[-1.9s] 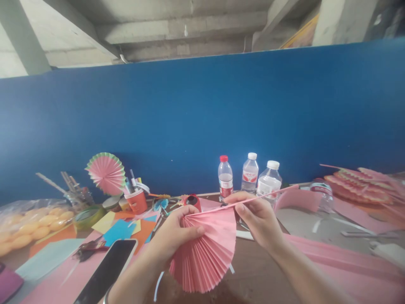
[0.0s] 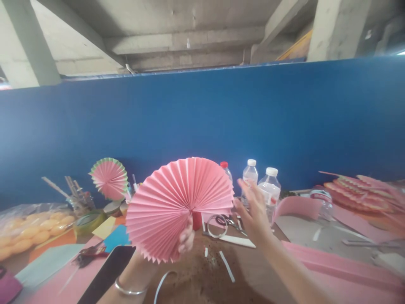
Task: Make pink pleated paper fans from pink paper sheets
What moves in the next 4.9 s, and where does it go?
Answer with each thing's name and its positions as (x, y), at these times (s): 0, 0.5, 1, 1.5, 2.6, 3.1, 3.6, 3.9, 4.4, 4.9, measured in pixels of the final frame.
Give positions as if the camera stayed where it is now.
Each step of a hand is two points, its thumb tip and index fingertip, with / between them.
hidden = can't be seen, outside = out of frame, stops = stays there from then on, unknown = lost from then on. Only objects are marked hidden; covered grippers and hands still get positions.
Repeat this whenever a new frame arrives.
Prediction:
pink pleated paper fan with handles: (177, 203) (159, 197) (173, 207) (182, 284) (176, 287) (179, 280) (192, 275) stops
thin white tape roll: (217, 226) (217, 226) (217, 226) (217, 226) (217, 226) (217, 226) (212, 220) (207, 219) (206, 231) (198, 221)
left hand: (180, 221)/(186, 228) (171, 206)/(171, 199) (147, 193)/(156, 193) (211, 247)/(216, 215) (203, 229)/(209, 229) (220, 283)/(224, 287) (201, 229)/(206, 222) (189, 217)/(194, 213) (204, 238)/(208, 233) (202, 236)/(202, 244)
right hand: (235, 199)/(238, 182) (211, 222)/(208, 235) (236, 206)/(231, 205) (230, 223)/(225, 226) (234, 212)/(223, 205) (228, 236)/(220, 231) (223, 224)/(221, 228) (221, 228)/(219, 229) (214, 233)/(211, 241) (216, 224)/(212, 219)

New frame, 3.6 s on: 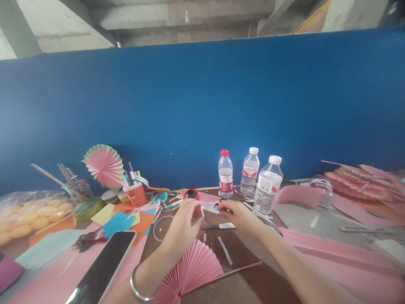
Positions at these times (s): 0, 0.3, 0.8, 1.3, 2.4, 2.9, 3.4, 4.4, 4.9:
pink pleated paper fan with handles: (188, 270) (188, 270) (188, 270) (188, 270) (188, 270) (188, 270) (188, 270) (188, 270) (173, 296)
thin white tape roll: (210, 209) (206, 207) (204, 221) (195, 210) (203, 218) (200, 217) (197, 218) (188, 210) (182, 223)
short white piece of tape: hidden hidden hidden hidden hidden hidden hidden (215, 209) (208, 228)
left hand: (199, 217)/(204, 210) (186, 206)/(192, 201) (202, 227)/(207, 222) (200, 224)/(200, 232) (204, 228)/(204, 245) (201, 229)/(202, 240) (199, 226)/(201, 237) (192, 218)/(191, 230) (212, 264)/(216, 250)
right hand: (222, 212)/(219, 215) (219, 216)/(218, 218) (213, 223)/(210, 230) (215, 213)/(211, 208) (213, 223)/(209, 207) (211, 225)/(207, 225) (208, 225)/(206, 227) (220, 209)/(216, 210) (216, 232)/(208, 226)

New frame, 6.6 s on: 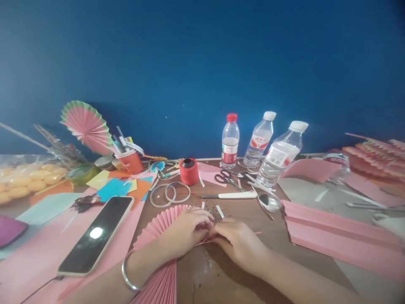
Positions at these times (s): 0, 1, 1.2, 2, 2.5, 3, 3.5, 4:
pink pleated paper fan with handles: (161, 249) (160, 251) (160, 251) (161, 246) (159, 239) (160, 236) (160, 235) (162, 247)
left hand: (213, 232)/(217, 233) (214, 231)/(218, 232) (213, 231)/(216, 233) (202, 233)/(213, 235) (202, 231)/(210, 237) (202, 233)/(204, 241) (200, 232)/(213, 226) (209, 223)/(221, 219)
right hand: (215, 237)/(211, 242) (212, 237)/(208, 243) (213, 238)/(209, 243) (218, 238)/(212, 241) (220, 239)/(214, 241) (219, 235)/(213, 235) (221, 236)/(213, 233) (221, 240)/(212, 237)

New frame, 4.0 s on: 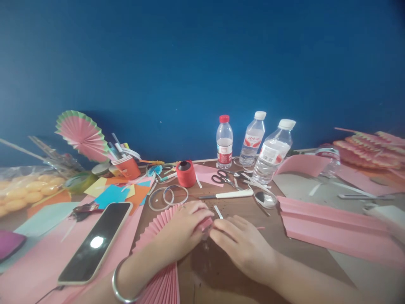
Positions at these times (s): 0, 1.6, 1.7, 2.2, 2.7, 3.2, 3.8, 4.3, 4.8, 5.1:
pink pleated paper fan with handles: (159, 249) (166, 230) (165, 226) (175, 218) (168, 222) (180, 203) stops
short white piece of tape: hidden (187, 221) (190, 226) (198, 236) (198, 216) (197, 197) (197, 200) (198, 200) (201, 200) hidden
left hand: (206, 223)/(218, 219) (182, 229)/(189, 227) (180, 232)/(188, 226) (195, 229)/(204, 226) (186, 223)/(190, 225) (186, 196)/(189, 196) (188, 200)/(185, 207) (189, 199)/(187, 208) stops

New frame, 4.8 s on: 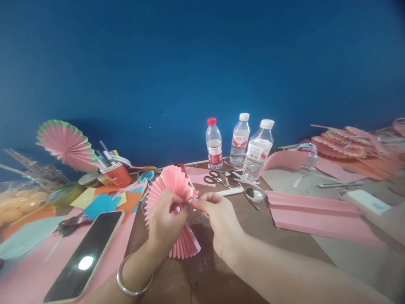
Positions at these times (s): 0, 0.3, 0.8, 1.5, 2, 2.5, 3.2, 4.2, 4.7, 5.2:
pink pleated paper fan with handles: (172, 204) (172, 204) (174, 205) (175, 202) (175, 203) (173, 205) (171, 210) (182, 218) (179, 213) (200, 180)
short white piece of tape: (192, 201) hidden hidden hidden hidden hidden hidden (183, 201) (183, 204) (192, 187)
left hand: (182, 202)/(181, 209) (182, 202)/(182, 209) (183, 202)/(182, 206) (184, 202)/(183, 207) (185, 203)/(185, 209) (187, 204)/(186, 215) (183, 205)/(181, 218) (178, 199)/(173, 208) (178, 199)/(176, 200) (192, 204)/(191, 211)
right hand: (195, 202)/(205, 206) (195, 202)/(204, 204) (195, 202)/(203, 204) (197, 203)/(203, 204) (197, 204)/(203, 204) (193, 206)/(201, 205) (193, 206)/(201, 210) (188, 207)/(199, 216) (183, 215)/(188, 217) (196, 196)/(197, 198)

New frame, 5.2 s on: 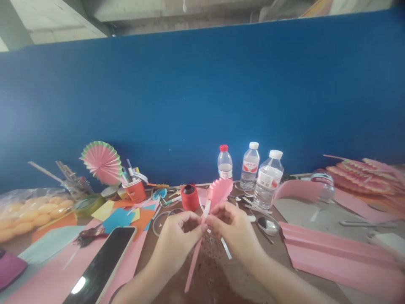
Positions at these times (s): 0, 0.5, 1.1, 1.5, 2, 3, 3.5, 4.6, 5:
pink pleated paper fan with handles: (215, 203) (214, 201) (205, 203) (206, 203) (214, 204) (216, 203) (217, 203) (214, 206) (221, 224)
short white piece of tape: (207, 209) (207, 211) (209, 214) (208, 213) (209, 214) (211, 213) (212, 214) (261, 257) (261, 257)
left hand: (207, 226)/(205, 233) (206, 224)/(210, 222) (203, 228)/(212, 231) (204, 228)/(211, 231) (205, 227)/(211, 230) (207, 229)/(213, 233) (208, 227)/(214, 230) (209, 223)/(208, 223) (203, 230)/(203, 236)
right hand: (210, 218)/(211, 221) (217, 220)/(208, 222) (217, 224)/(213, 232) (218, 222)/(214, 229) (215, 221)/(210, 227) (217, 222)/(215, 232) (218, 221)/(214, 228) (237, 200)/(234, 190) (227, 214)/(219, 204)

